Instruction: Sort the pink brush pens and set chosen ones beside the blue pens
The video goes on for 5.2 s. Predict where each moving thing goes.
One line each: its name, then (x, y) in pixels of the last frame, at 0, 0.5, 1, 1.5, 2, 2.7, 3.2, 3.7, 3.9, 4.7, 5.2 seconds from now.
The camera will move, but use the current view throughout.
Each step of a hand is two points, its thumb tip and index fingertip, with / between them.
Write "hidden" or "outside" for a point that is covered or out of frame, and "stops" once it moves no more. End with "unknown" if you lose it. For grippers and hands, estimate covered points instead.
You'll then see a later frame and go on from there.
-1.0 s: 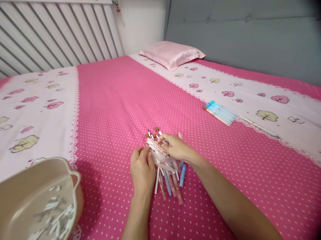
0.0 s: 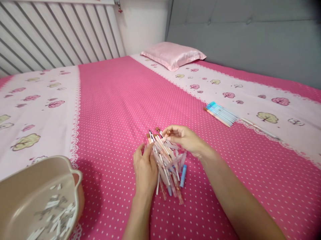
peach pen cap: (165, 138) (160, 140) (159, 141) hidden hidden hidden (169, 135) (170, 134) stops
left hand: (150, 153)/(152, 143) (158, 151)/(155, 144) (157, 151)/(155, 144) (167, 156)/(164, 150) (166, 158)/(162, 151) (160, 152)/(155, 142) (146, 148)/(147, 144) (144, 148)/(146, 146) (144, 148)/(146, 146) (146, 149)/(148, 147) (146, 149)/(148, 146)
right hand: (166, 139)/(163, 135) (162, 136)/(160, 134) (163, 135)/(160, 135) (170, 142)/(166, 148) (163, 146)/(165, 143) (166, 144)/(163, 143) (171, 132)/(170, 133) (175, 136)/(171, 135) (173, 137)/(168, 137) (170, 148)/(169, 145) (172, 148)/(170, 146)

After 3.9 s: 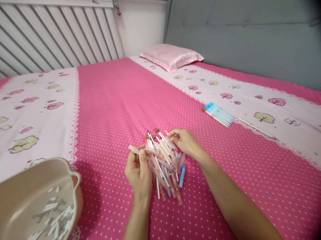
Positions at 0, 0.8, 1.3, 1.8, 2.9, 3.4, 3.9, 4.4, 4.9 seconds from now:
translucent pink pen barrel: (139, 151) (141, 152) (140, 152) (143, 152) (164, 155) (164, 155) (163, 155) (159, 154) (154, 152)
white pen refill: hidden hidden hidden (165, 129) (172, 123) (168, 126) (163, 132) (157, 146) (150, 142)
left hand: (142, 149)/(145, 147) (144, 150)/(146, 148) (145, 150)/(147, 147) (147, 150)/(149, 147) (169, 156)/(169, 162) (169, 156)/(170, 161) (168, 156)/(170, 160) (163, 155)/(166, 153) (159, 152)/(154, 144)
right hand: (172, 138)/(167, 138) (169, 148)/(168, 146) (171, 149)/(169, 147) (167, 141)/(164, 128) (170, 133)/(177, 102) (169, 139)/(170, 108) (167, 143)/(162, 116) (164, 144)/(151, 138) (182, 133)/(175, 128)

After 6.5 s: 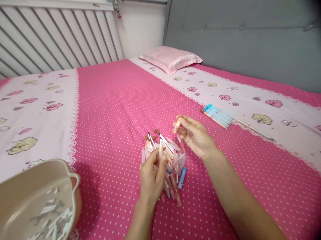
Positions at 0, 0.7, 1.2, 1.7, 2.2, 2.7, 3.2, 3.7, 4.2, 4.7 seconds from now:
peach pen cap: (177, 125) (173, 129) (170, 132) (168, 135) (167, 135) (166, 137) (166, 137) (165, 137) stops
left hand: (165, 156)/(165, 149) (169, 158)/(171, 152) (169, 158)/(171, 153) (167, 158)/(169, 154) (167, 157)/(169, 151) (166, 158)/(169, 152) (166, 158)/(170, 153) (166, 158)/(169, 157) (167, 158)/(170, 160) (165, 157)/(171, 154)
right hand: (179, 120)/(178, 119) (175, 123)/(173, 118) (170, 127)/(168, 122) (167, 132)/(164, 126) (164, 143)/(162, 127) (164, 144)/(158, 132) (164, 143)/(156, 131) (162, 145)/(157, 131) (160, 147)/(159, 132) (164, 146)/(154, 132)

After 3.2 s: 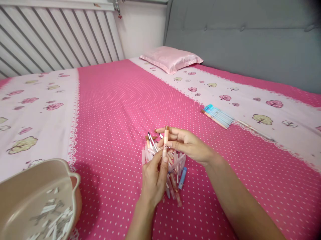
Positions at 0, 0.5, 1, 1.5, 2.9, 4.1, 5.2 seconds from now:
left hand: (167, 158)/(170, 153) (167, 158)/(170, 158) (167, 158)/(170, 160) (165, 157)/(171, 154) (167, 157)/(174, 157) (169, 158)/(174, 164) (169, 158)/(177, 159)
right hand: (165, 143)/(156, 131) (163, 145)/(158, 131) (160, 147)/(160, 132) (165, 146)/(155, 132) (164, 149)/(158, 134) (163, 153)/(158, 138) (165, 152)/(157, 142)

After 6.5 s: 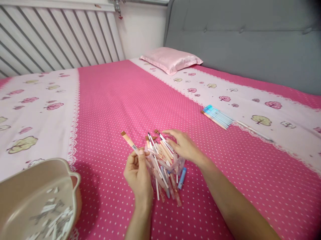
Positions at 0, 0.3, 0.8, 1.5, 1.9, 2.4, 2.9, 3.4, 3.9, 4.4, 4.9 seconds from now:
translucent pink pen barrel: (140, 154) (141, 154) (142, 154) (143, 154) (147, 154) (160, 158) (164, 157) stops
peach pen cap: (128, 140) (130, 140) (132, 140) (134, 139) (139, 138) (161, 141) (168, 142) (169, 143) (168, 144) stops
left hand: (143, 151)/(144, 151) (144, 151)/(146, 152) (146, 151)/(147, 151) (148, 150)/(148, 151) (151, 151)/(151, 150) (164, 157)/(163, 153) (167, 158)/(167, 153) stops
right hand: (168, 139)/(161, 133) (159, 147)/(151, 139) (156, 149)/(152, 142) (178, 134)/(174, 130) (174, 135)/(170, 135) (174, 128)/(175, 122) (177, 130)/(177, 122) (177, 130)/(177, 122) (172, 133)/(170, 127) (169, 136)/(171, 130) (169, 136)/(171, 130)

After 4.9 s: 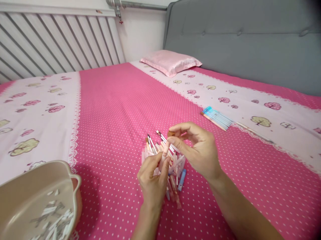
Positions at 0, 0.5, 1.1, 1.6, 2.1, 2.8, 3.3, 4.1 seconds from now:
translucent pink pen barrel: (164, 160) (150, 158) (143, 161) (152, 143) (188, 121) (214, 127) (214, 127) (216, 125)
peach pen cap: (167, 147) (145, 143) (125, 151) (131, 134) (176, 110) (205, 117) stops
small brown pen topper: (171, 135) (141, 131) (112, 143) (119, 130) (169, 104) (200, 113) stops
left hand: (167, 160)/(166, 155) (156, 156)/(152, 151) (147, 156)/(142, 155) (153, 154)/(145, 149) (155, 154)/(150, 151) stops
right hand: (168, 139)/(170, 132) (164, 148)/(160, 140) (153, 172)/(152, 168) (162, 150)/(162, 149) (191, 128)/(193, 128) (215, 131)/(216, 133) (217, 132)/(217, 134) (221, 131)/(222, 131)

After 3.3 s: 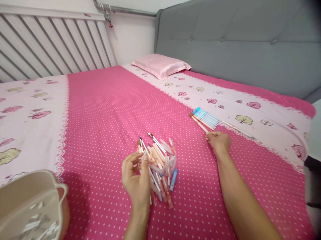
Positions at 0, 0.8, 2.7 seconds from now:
right hand: (206, 132)/(207, 134) (210, 131)/(210, 131) (160, 153)/(156, 141)

